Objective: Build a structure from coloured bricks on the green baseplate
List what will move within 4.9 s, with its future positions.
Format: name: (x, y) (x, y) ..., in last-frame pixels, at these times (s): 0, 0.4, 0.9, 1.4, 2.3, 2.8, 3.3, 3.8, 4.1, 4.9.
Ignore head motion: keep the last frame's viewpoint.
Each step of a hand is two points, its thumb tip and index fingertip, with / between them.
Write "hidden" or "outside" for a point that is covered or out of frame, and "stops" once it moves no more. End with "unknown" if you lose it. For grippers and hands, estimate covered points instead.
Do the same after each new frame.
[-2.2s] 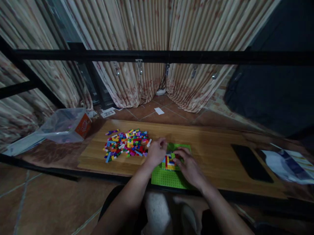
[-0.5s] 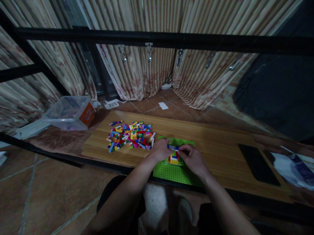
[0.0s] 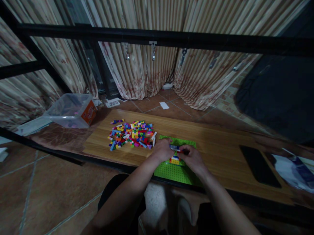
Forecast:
red brick: hidden hidden hidden hidden hidden (165, 137) (169, 141) (169, 140) (169, 142) (170, 143)
left hand: (171, 152)/(174, 143) (171, 152)/(174, 143) (172, 153)/(173, 144) (174, 150)/(173, 144) (145, 138)/(146, 138) (164, 139)/(168, 132) (168, 143)/(173, 137) (168, 143)/(173, 137) (163, 141)/(169, 135) (167, 142)/(170, 137)
right hand: (178, 153)/(178, 151) (178, 154)/(178, 150) (178, 153)/(178, 148) (174, 150)/(177, 145) (180, 145)/(180, 142) (182, 142)/(180, 141) (181, 142)/(178, 140) (173, 141)/(169, 140) stops

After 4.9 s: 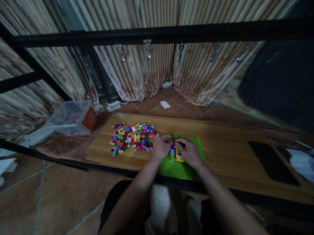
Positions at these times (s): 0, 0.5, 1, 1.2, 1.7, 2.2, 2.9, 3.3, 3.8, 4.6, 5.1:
left hand: (171, 143)/(173, 138) (171, 143)/(173, 138) (170, 143)/(173, 138) (170, 143)/(173, 139) (171, 144)/(173, 140) (171, 143)/(173, 139) (175, 143)/(177, 140) (175, 142)/(179, 141) (135, 130)/(136, 124) (136, 131)/(141, 128) (133, 138)/(134, 135)
right hand: (176, 143)/(173, 143) (176, 142)/(173, 143) (176, 142)/(173, 143) (176, 142)/(173, 143) (174, 143)/(173, 144) (176, 141)/(174, 141) (182, 139)/(178, 140) (181, 140)/(178, 140) stops

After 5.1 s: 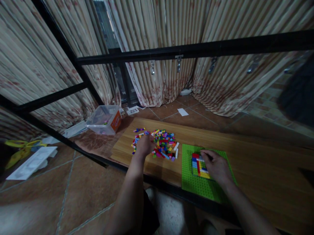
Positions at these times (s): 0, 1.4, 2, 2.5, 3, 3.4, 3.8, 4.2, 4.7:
yellow and magenta brick cluster: hidden hidden hidden (158, 140) (182, 142) (182, 143) (181, 144) (173, 144) (158, 140)
left hand: (153, 143)/(154, 140) (157, 146)/(158, 139) (158, 142)/(157, 143) (163, 139)/(159, 140) (181, 140)/(180, 145) (191, 144)/(187, 147) (191, 146)/(188, 150) (180, 142)/(177, 147) (160, 143)/(158, 142)
right hand: (203, 153)/(199, 152) (203, 153)/(199, 153) (202, 153)/(199, 153) (198, 150)/(196, 145) (192, 147)/(189, 144) (191, 147)/(188, 145) (190, 149)/(187, 148) (197, 147)/(193, 144) (198, 148)/(196, 144)

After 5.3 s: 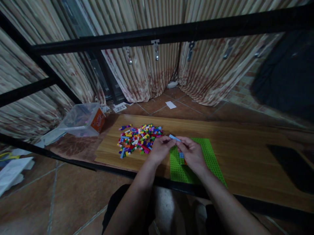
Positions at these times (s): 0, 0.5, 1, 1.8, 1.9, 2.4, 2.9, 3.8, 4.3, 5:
long light blue brick: (174, 138) (193, 135) (193, 145) (190, 144) (189, 145) (189, 146) (189, 146) (190, 146) (190, 146) hidden
long white brick: (165, 147) (165, 147) (165, 147) hidden hidden hidden hidden hidden hidden (191, 145)
left hand: (178, 141)/(178, 145) (156, 140)/(158, 141) (150, 139)/(152, 137) (179, 145)/(183, 143) (180, 144)/(184, 143) (184, 142)/(186, 145) (184, 143)/(186, 145) (166, 142)/(166, 142) (165, 143)/(167, 140) (188, 147)/(192, 140)
right hand: (176, 142)/(174, 139) (197, 137)/(196, 135) (197, 142)/(195, 145) (195, 143)/(192, 144) (194, 143)/(191, 144) (194, 144)/(191, 145) (194, 144)/(190, 147) (198, 143)/(193, 144) (198, 143)/(194, 143) (194, 146)/(190, 144)

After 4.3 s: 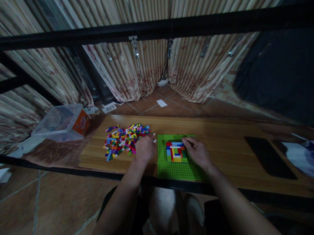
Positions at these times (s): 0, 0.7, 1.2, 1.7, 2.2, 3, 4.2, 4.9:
long white brick: (154, 135) (154, 135) (154, 135) (154, 135) (154, 135) (153, 136) (189, 145) (184, 148)
left hand: (152, 142)/(154, 140) (174, 145)/(178, 138) (165, 142)/(171, 136) (170, 142)/(172, 141) (171, 142)/(174, 142) (153, 138)/(152, 137) (174, 141)/(176, 140) (169, 144)/(172, 142)

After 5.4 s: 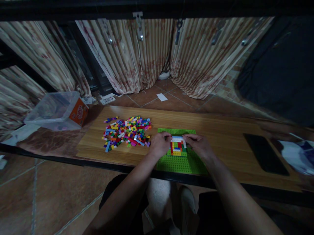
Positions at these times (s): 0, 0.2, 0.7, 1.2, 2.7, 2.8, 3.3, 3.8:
small purple brick: hidden hidden hidden hidden (148, 144) (148, 144) (152, 139) (180, 143)
left hand: (170, 137)/(172, 137) (170, 137)/(172, 137) (170, 137)/(172, 136) (170, 137)/(172, 136) (144, 138)/(149, 134) (144, 140)/(150, 136) (154, 143)/(156, 144) (180, 143)/(185, 143)

